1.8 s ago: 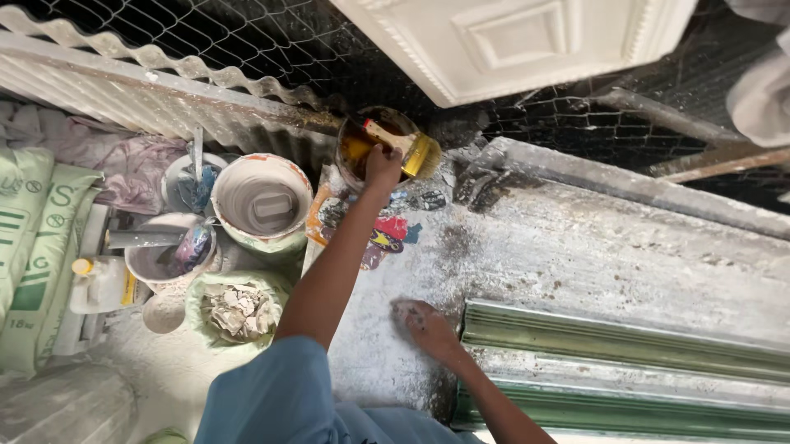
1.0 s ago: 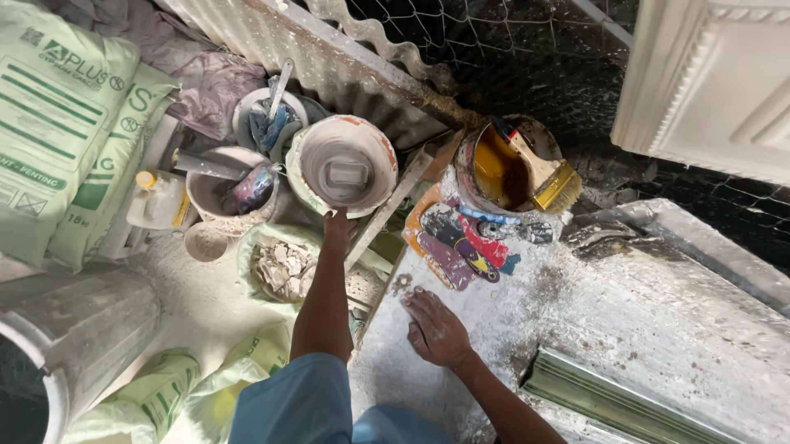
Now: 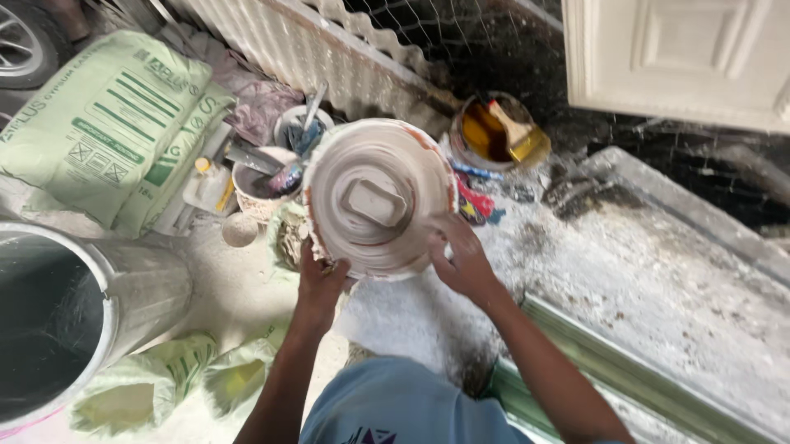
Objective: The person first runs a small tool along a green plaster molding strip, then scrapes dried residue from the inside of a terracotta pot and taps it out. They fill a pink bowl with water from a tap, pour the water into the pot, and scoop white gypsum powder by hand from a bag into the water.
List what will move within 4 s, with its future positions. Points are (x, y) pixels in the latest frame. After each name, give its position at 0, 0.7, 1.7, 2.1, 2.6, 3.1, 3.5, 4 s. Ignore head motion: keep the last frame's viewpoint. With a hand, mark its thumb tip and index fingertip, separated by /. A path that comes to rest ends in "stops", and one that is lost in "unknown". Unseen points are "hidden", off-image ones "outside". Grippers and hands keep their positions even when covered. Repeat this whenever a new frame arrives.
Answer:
plaster-coated terracotta pot: (380, 200) (452, 302) (455, 338) stops
small black rectangular plastic tub: (374, 202) (433, 291) (446, 305) (448, 300) (445, 311) (445, 298) (457, 305) (450, 302)
left hand: (346, 262)/(323, 232) (410, 353)/(382, 314) (458, 296)/(429, 273) (444, 287)/(431, 263) (450, 296)/(441, 282) (458, 313)/(421, 280) (469, 329)/(450, 283) (430, 279)/(423, 284)
right hand: (435, 241)/(430, 225) (427, 319)/(445, 272) (466, 292)/(468, 267) (467, 284)/(453, 277) (463, 289)/(445, 285) (469, 286)/(443, 309) (455, 324)/(466, 276) (478, 294)/(460, 287)

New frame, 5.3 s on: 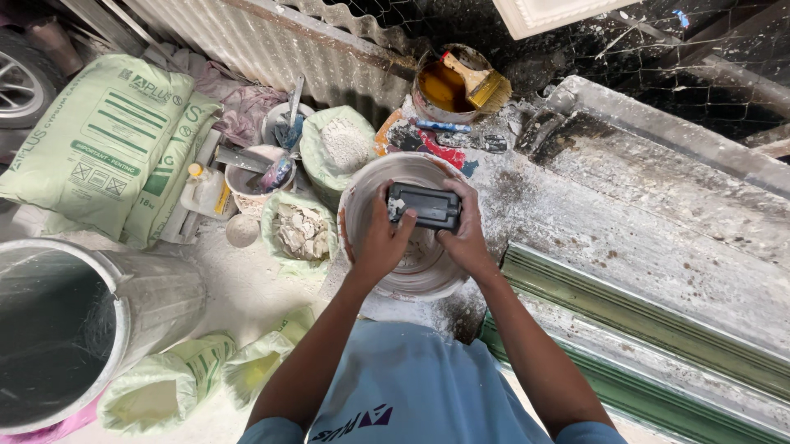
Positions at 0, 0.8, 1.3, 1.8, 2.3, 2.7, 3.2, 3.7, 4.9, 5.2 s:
plaster-coated terracotta pot: (411, 226) (411, 226) (404, 230) (439, 257) (441, 259) (407, 256) (374, 262) (374, 293) (360, 288) (353, 292)
small black rectangular plastic tub: (423, 206) (427, 216) (323, 239) (344, 182) (399, 171) (374, 198) stops
left hand: (411, 212)/(390, 181) (414, 228)/(413, 200) (322, 223)/(305, 213) (315, 159)/(328, 159) (374, 139)/(376, 155) (351, 167)/(358, 160) (319, 241)/(344, 233) (311, 279)/(320, 252) (332, 265)/(325, 234) (328, 271)/(314, 234)
right hand: (442, 236)/(447, 184) (443, 218)/(451, 176) (461, 219)/(482, 194) (489, 275)/(498, 247) (491, 280)/(498, 254) (473, 255)/(477, 234) (415, 267)/(402, 242) (412, 266)/(381, 257) (399, 263)/(425, 242) (420, 275)/(437, 266)

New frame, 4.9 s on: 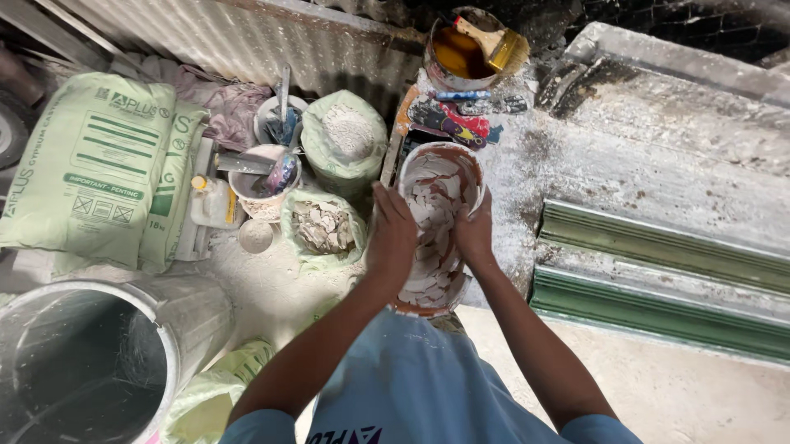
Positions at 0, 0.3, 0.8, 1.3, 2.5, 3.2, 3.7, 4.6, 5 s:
plaster-coated terracotta pot: (434, 227) (432, 231) (436, 237) (431, 242) (418, 244) (443, 242) (450, 246) (438, 251) (436, 256)
scraper with purple and yellow handle: (441, 123) (441, 123) (441, 123) (441, 123) (441, 123) (441, 123) (502, 130) (453, 216) (427, 209)
left hand: (396, 213)/(384, 182) (400, 216)/(383, 177) (431, 173)/(407, 150) (393, 199)/(394, 180) (406, 214)/(409, 180) (382, 223)/(371, 195) (480, 223)/(454, 195) (471, 242)/(461, 202) (461, 242)/(454, 208)
right hand: (462, 199)/(483, 175) (483, 208)/(496, 198) (510, 194)/(480, 181) (482, 184)/(485, 182) (463, 190)/(465, 176) (470, 148)/(469, 119) (542, 171)/(542, 147) (470, 169)/(445, 176) (480, 165)/(444, 173)

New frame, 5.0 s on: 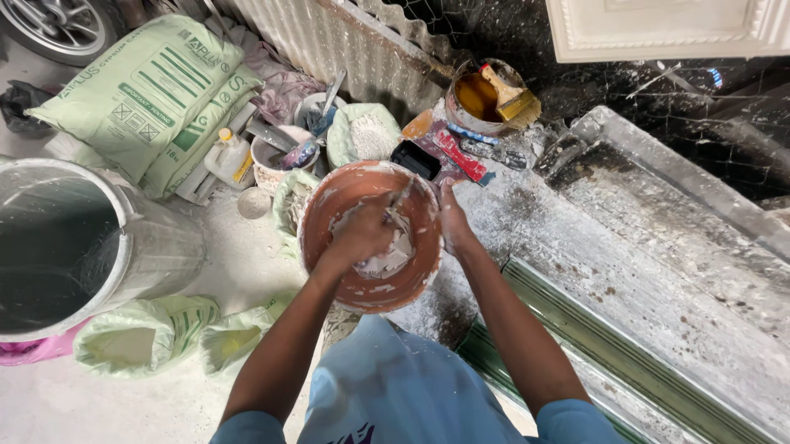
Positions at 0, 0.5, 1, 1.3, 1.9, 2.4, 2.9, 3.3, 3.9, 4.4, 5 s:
plaster-coated terracotta pot: (372, 237) (369, 244) (364, 242) (361, 242) (357, 235) (360, 220) (343, 222) (336, 227) (327, 229) stops
scraper with purple and yellow handle: (396, 207) (402, 235) (351, 207) (362, 211) (391, 255) hidden hidden hidden hidden hidden hidden
left hand: (400, 230)/(409, 199) (392, 250)/(401, 224) (366, 229)/(370, 199) (371, 226)/(371, 197) (395, 265)/(400, 239) (387, 235)/(390, 228) (364, 226)/(361, 231) (362, 236)/(366, 233) (376, 269)/(376, 261) (375, 281)/(374, 274) (361, 240)/(362, 243)
right hand: (447, 165)/(417, 169) (419, 195)/(415, 180) (412, 205)/(403, 190) (412, 208)/(404, 197) (415, 184)/(421, 192) (393, 174)/(393, 166) (366, 177)/(370, 173) (360, 184)/(363, 174) (349, 183)/(356, 174) (358, 187)/(367, 177) (353, 189)/(356, 182)

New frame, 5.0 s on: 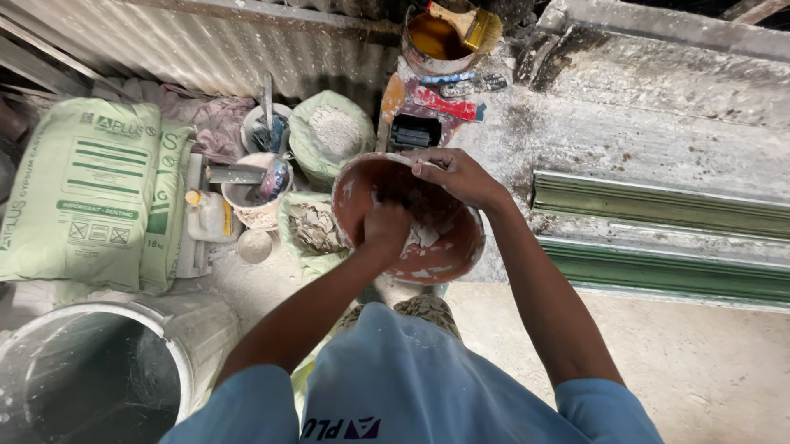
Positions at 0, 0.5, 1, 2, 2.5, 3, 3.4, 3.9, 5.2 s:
scraper with purple and yellow handle: hidden hidden hidden (458, 240) (461, 247) (430, 267) (442, 256) (406, 243) (425, 275)
left hand: (410, 215)/(410, 218) (405, 220)/(402, 221) (427, 211)/(426, 213) (455, 246)/(452, 246) (463, 239)/(462, 248) (470, 266)/(458, 265) (460, 238)/(454, 244) (446, 284)/(441, 240) (386, 278)/(399, 258)
right hand: (405, 168)/(395, 161) (389, 167)/(383, 161) (415, 153)/(409, 147) (443, 179)/(429, 170) (444, 178)/(429, 169) (441, 170)/(425, 162) (421, 176)/(408, 166) (435, 160)/(422, 153) (444, 156)/(432, 158)

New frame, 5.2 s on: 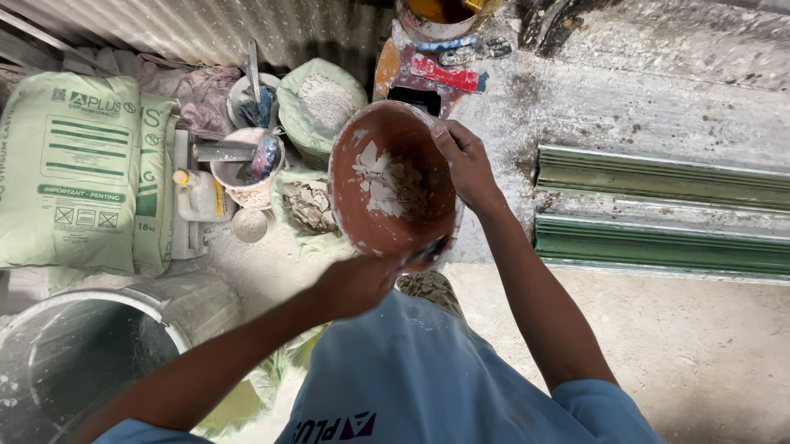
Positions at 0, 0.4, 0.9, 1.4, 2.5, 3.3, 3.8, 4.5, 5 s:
plaster-coated terracotta pot: (395, 186) (398, 193) (395, 195) (389, 200) (382, 200) (382, 199) (389, 196) stops
scraper with purple and yellow handle: (417, 255) (365, 136) (359, 194) hidden (415, 232) (357, 182) (393, 246) (396, 236) (430, 214)
left hand: (376, 260)/(390, 238) (330, 162)/(355, 138) (335, 194)/(354, 182) (363, 175)/(365, 161) (394, 236)/(399, 224) (364, 216)/(372, 193) (358, 239)/(371, 212) (368, 241)/(370, 217) (408, 242)/(405, 237)
right hand: (436, 127)/(423, 129) (425, 130)/(415, 126) (420, 130)/(410, 133) (400, 139)/(391, 135) (399, 143)/(392, 135) (401, 136)/(396, 134) (409, 133)/(398, 132) (413, 134)/(405, 137) (415, 141)/(405, 137)

